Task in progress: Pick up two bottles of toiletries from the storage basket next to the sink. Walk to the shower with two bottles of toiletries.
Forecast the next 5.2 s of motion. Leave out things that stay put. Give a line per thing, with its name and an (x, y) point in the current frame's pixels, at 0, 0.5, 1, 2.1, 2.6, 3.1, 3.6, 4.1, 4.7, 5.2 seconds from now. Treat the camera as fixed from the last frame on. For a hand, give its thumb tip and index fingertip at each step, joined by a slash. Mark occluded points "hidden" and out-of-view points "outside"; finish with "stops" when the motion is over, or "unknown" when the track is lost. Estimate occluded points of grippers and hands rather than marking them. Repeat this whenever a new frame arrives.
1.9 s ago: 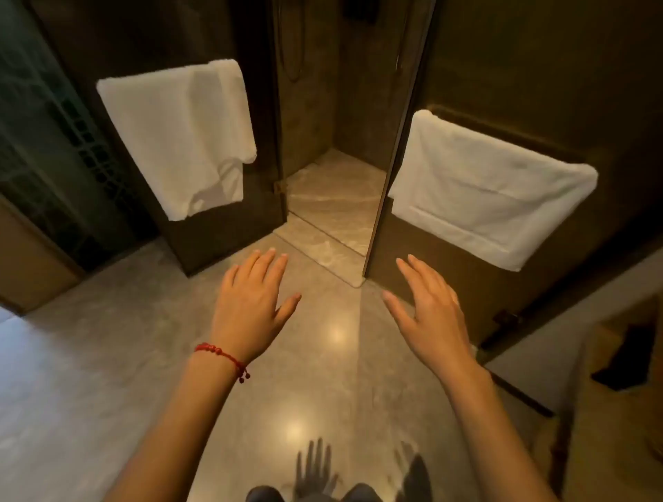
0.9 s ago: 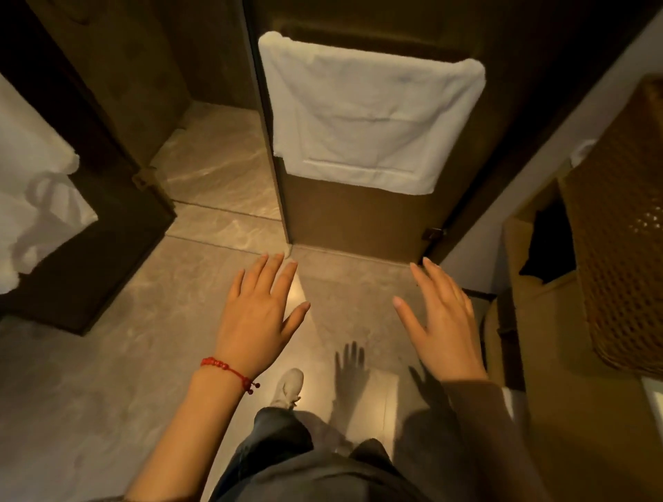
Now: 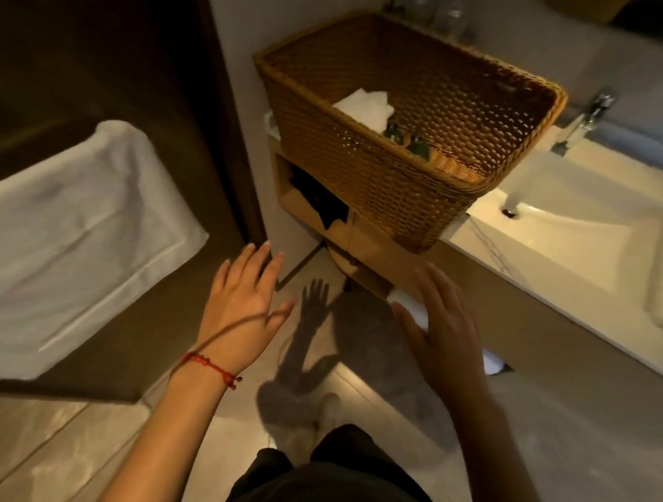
dark green shampoo pump bottle: (394, 136) (394, 136) (394, 136) (386, 179) (387, 182) (389, 158) (395, 111) (399, 98) (461, 114) (441, 187)
dark green body cleanser pump bottle: (418, 150) (418, 150) (418, 150) (414, 201) (413, 202) (417, 174) (441, 144) (468, 132) (570, 173) (562, 260)
left hand: (296, 298)/(278, 258) (369, 185)/(348, 153) (388, 100)/(385, 76) (400, 144)/(385, 140) (406, 150)/(393, 154) (412, 122)/(397, 132) (421, 68)/(409, 82) (429, 39)/(419, 73) (513, 42)/(488, 85) (503, 116)/(469, 147)
right hand: (396, 303)/(411, 270) (457, 210)/(480, 176) (441, 120)/(465, 102) (411, 151)/(424, 164) (407, 156)/(418, 169) (418, 127)/(426, 142) (443, 86)/(442, 110) (477, 68)/(473, 92) (592, 90)/(574, 119) (595, 179)/(577, 205)

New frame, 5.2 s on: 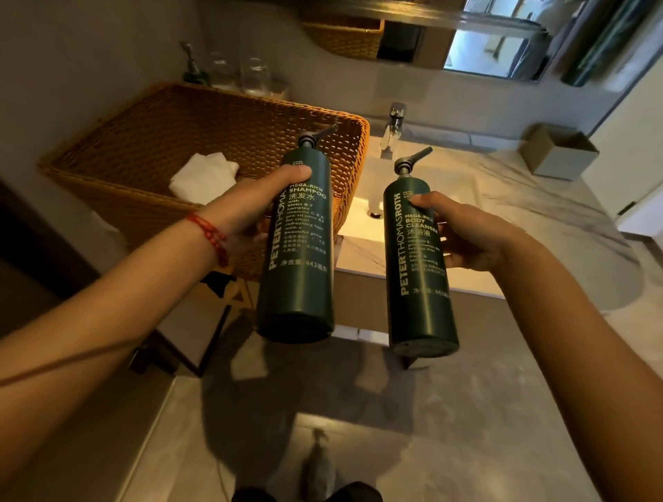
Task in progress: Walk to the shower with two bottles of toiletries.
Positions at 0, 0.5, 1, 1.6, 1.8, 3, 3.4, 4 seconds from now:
dark green shampoo pump bottle: (298, 240) (224, 384) outside outside hidden hidden hidden hidden
dark green body cleanser pump bottle: (416, 263) (359, 386) (294, 471) outside outside hidden hidden hidden
left hand: (315, 174)/(308, 195) (234, 324)/(244, 317) (126, 474)/(137, 492) outside unknown
right hand: (407, 196)/(406, 217) (344, 318)/(350, 333) (257, 402)/(264, 406) outside outside unknown

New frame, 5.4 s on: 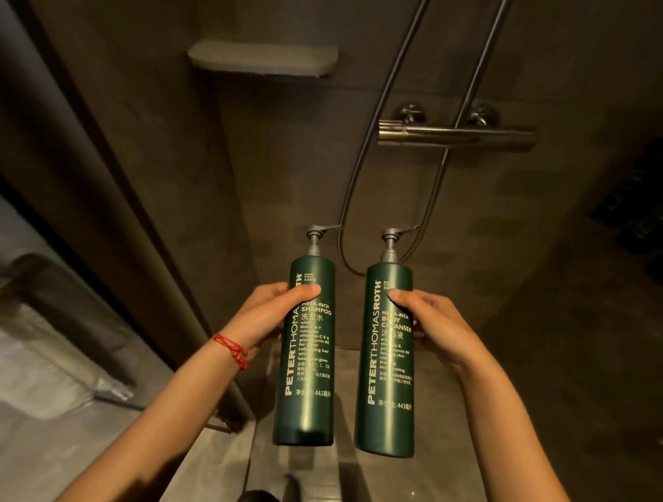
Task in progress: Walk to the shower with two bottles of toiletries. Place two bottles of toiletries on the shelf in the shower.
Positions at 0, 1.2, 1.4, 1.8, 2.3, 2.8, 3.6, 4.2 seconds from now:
dark green shampoo pump bottle: (308, 346) (248, 30) outside outside outside outside outside outside
dark green body cleanser pump bottle: (386, 353) (331, 23) outside outside outside outside outside outside
left hand: (322, 291)/(318, 303) outside outside outside outside outside (254, 11)/outside (240, 15)/outside
right hand: (385, 292)/(383, 304) outside outside outside outside outside (294, 19)/outside (302, 21)/outside

